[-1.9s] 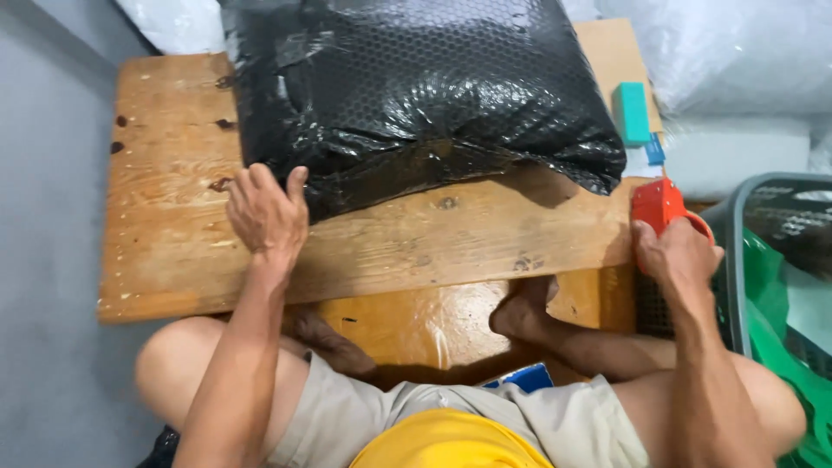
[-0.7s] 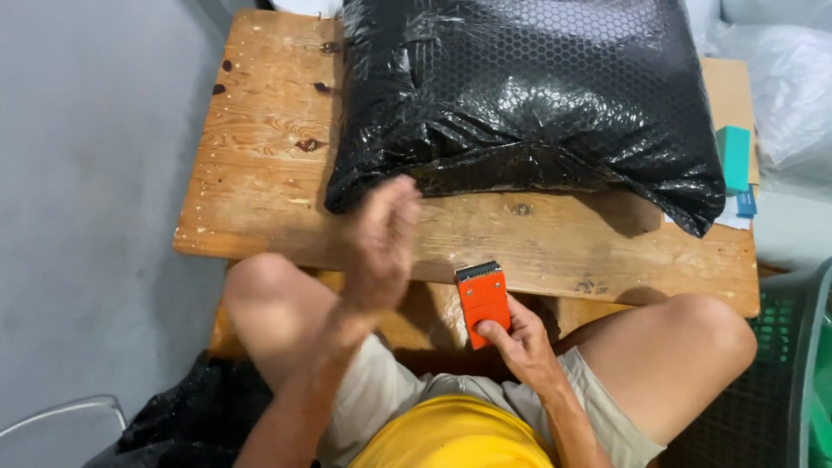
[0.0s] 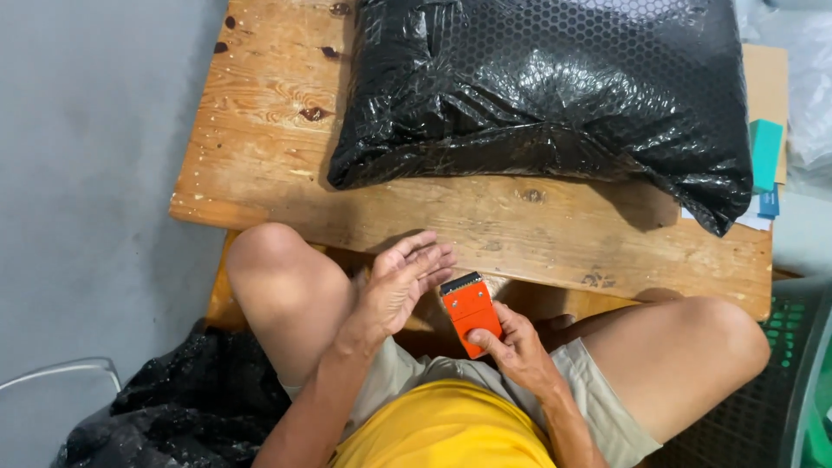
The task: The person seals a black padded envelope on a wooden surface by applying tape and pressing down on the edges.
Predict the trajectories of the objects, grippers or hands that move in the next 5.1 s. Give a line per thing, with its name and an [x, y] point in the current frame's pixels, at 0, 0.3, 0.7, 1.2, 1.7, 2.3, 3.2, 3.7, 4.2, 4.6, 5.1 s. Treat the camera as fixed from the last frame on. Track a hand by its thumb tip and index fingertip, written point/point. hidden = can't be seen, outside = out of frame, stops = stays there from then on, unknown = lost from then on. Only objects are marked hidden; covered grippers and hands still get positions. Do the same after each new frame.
red tape dispenser: [472, 315] [469, 320] [464, 323] [468, 326] [476, 340] [479, 341] [487, 308] [570, 240] [543, 243] stops
piece of clear tape: hidden hidden hidden hidden hidden hidden [483, 289] [497, 246] [481, 268] [457, 283] [527, 215]
left hand: [436, 253]/[437, 235] [453, 281]/[451, 251] [448, 281]/[444, 248] [447, 279]/[443, 248] [440, 264]/[432, 240] [442, 267]/[440, 250] [503, 327]/[513, 314] [466, 239]/[460, 210] [452, 263]/[454, 239] [445, 269]/[419, 235] [375, 178]/[361, 157]
right hand: [471, 331]/[473, 328] [471, 338]/[473, 335] [468, 344]/[467, 336] [468, 348]/[490, 351] [469, 359]/[482, 361] [470, 354]/[472, 352] [489, 335]/[501, 344] [539, 265]/[570, 261] [493, 278]/[481, 260] [471, 272]/[473, 267] [546, 214]/[550, 208]

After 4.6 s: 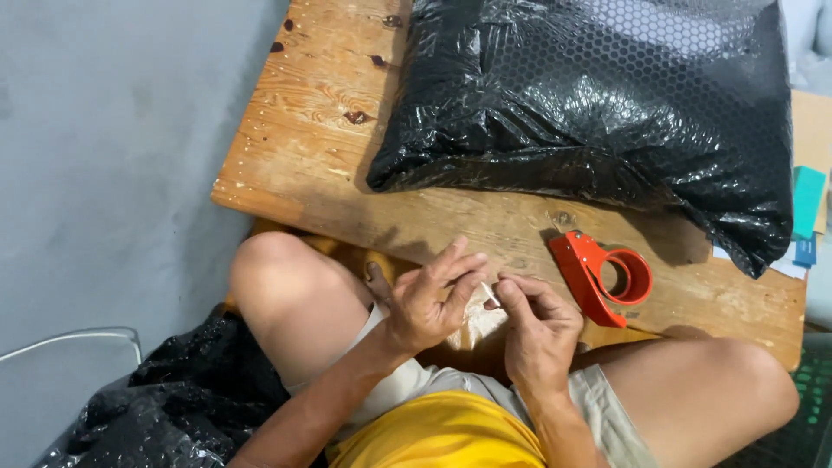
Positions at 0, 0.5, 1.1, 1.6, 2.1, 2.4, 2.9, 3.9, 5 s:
piece of clear tape: [489, 294] [564, 234] [426, 201] [398, 159] [405, 158] [403, 153] stops
left hand: [481, 278]/[462, 241] [416, 183]/[406, 163] [398, 149]/[389, 122] [398, 143]/[392, 120] [404, 163]/[384, 118] [401, 152]/[386, 126] [399, 156]/[389, 146] [400, 136]/[383, 122] [401, 157]/[411, 133]
right hand: [503, 285]/[505, 280] [585, 235]/[591, 229] [435, 200]/[441, 194] [403, 153]/[402, 144] [404, 161]/[408, 142] [410, 154]/[394, 56] [394, 171]/[388, 153] [393, 116]/[434, 58] [407, 161]/[430, 56]

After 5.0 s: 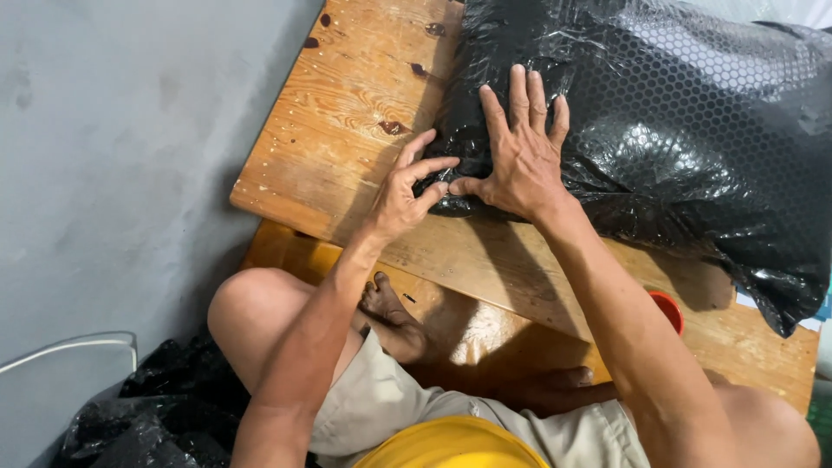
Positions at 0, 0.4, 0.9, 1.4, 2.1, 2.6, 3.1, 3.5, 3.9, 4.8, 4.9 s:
red tape dispenser: [664, 311] [664, 311] [664, 311] [664, 311] [661, 322] [672, 326] [664, 321] [668, 340] [624, 394] [564, 391] [560, 390]
left hand: [442, 184]/[456, 161] [452, 192]/[456, 161] [450, 183]/[445, 160] [450, 176]/[458, 153] [536, 205]/[530, 192] [533, 205]/[530, 177] [531, 189]/[537, 179] [522, 193]/[532, 191] [529, 187]/[515, 160] [538, 312]/[529, 285] [530, 306]/[521, 283]
right hand: [448, 189]/[486, 85] [441, 195]/[487, 82] [452, 181]/[485, 86] [567, 171]/[580, 147] [616, 287]/[643, 270] [616, 319]/[651, 305] [591, 327]/[627, 321] [601, 334]/[621, 336] [567, 371]/[564, 364] [529, 385]/[523, 375] [528, 385]/[529, 385]

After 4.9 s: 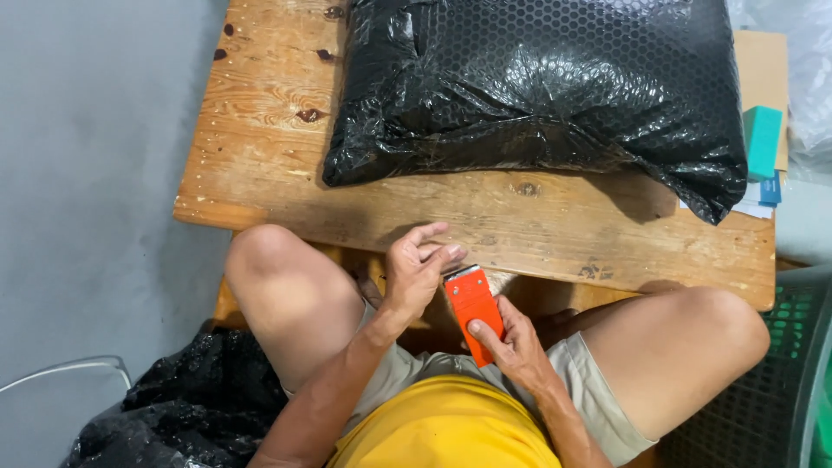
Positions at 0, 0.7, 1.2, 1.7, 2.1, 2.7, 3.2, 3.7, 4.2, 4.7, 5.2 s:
red tape dispenser: [474, 312] [467, 311] [463, 309] [482, 318] [541, 251] [566, 242] stops
piece of clear tape: hidden hidden hidden [475, 266] [480, 249] [488, 223] [465, 223] [462, 155] [433, 141] [408, 142] [406, 143]
left hand: [456, 246]/[449, 227] [442, 238]/[435, 221] [438, 233]/[436, 223] [490, 288]/[496, 278] [473, 271]/[471, 243] [400, 231]/[450, 201] [466, 234]/[433, 181] [434, 152]/[426, 134] [421, 136]/[412, 133] [419, 134]/[405, 127] [409, 132]/[402, 113]
right hand: [472, 321]/[477, 323] [462, 321]/[477, 330] [461, 322]/[468, 318] [469, 309]/[471, 317] [524, 266]/[555, 270] [503, 233]/[503, 212] [480, 225]/[482, 219] [476, 161]/[477, 148] [461, 138]/[445, 73] [426, 117]/[384, 85] [418, 133]/[383, 68]

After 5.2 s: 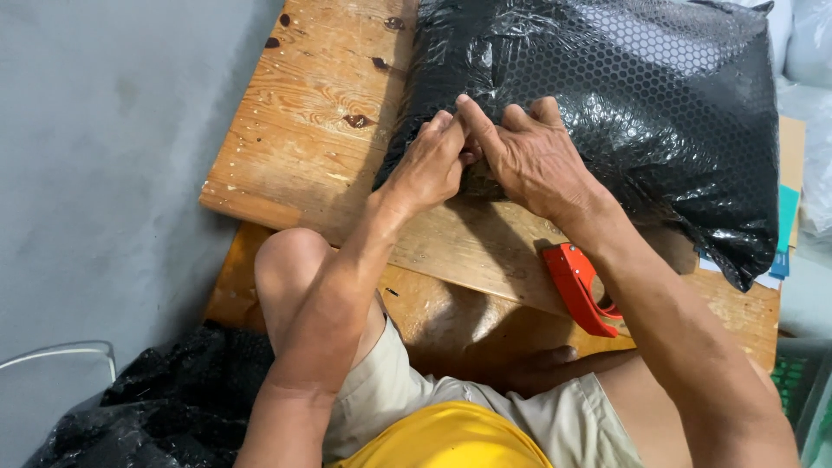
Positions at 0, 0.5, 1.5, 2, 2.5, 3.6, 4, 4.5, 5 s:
black padded envelope: [591, 94] [591, 94] [591, 94] [591, 94] [591, 94] [591, 94] [596, 90] [608, 103] [608, 103]
piece of clear tape: [480, 174] [494, 162] [494, 162] [494, 162] [494, 162] hidden hidden hidden hidden
left hand: [469, 159]/[467, 140] [484, 164]/[491, 137] [462, 138]/[485, 125] [491, 138]/[486, 123] [482, 149]/[485, 122] [491, 160]/[501, 131] [492, 164]/[504, 131] [517, 152]/[535, 112] [692, 285]/[676, 273]
right hand: [483, 163]/[467, 97] [491, 168]/[546, 90] [486, 142]/[565, 81] [500, 150]/[564, 82] [498, 159]/[542, 95] [505, 136]/[532, 103] [628, 194]/[669, 150] [768, 293]/[777, 275] [718, 304]/[743, 286]

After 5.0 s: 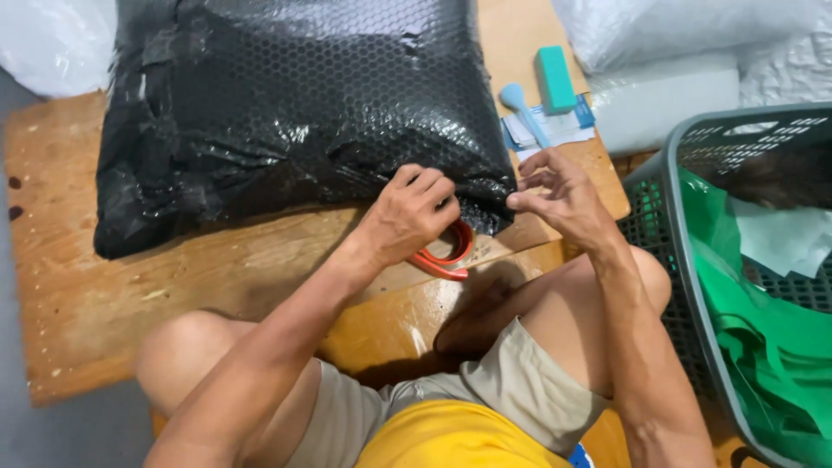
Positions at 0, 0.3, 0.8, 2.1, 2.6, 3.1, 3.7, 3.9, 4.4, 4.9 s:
left hand: [461, 209]/[450, 203] [457, 207]/[449, 212] [451, 212]/[448, 220] [473, 226]/[458, 232] [476, 204]/[462, 209] [491, 184]/[490, 173] [474, 171]/[464, 162] [474, 166]/[462, 160] [493, 169]/[482, 175] [394, 180]/[401, 167]
right hand: [513, 200]/[524, 171] [498, 206]/[519, 166] [471, 185]/[502, 141] [475, 203]/[513, 153] [488, 206]/[528, 158] [481, 188]/[506, 179] [491, 173]/[504, 173] [492, 175]/[519, 161] [450, 248]/[477, 228] [449, 297]/[457, 291]

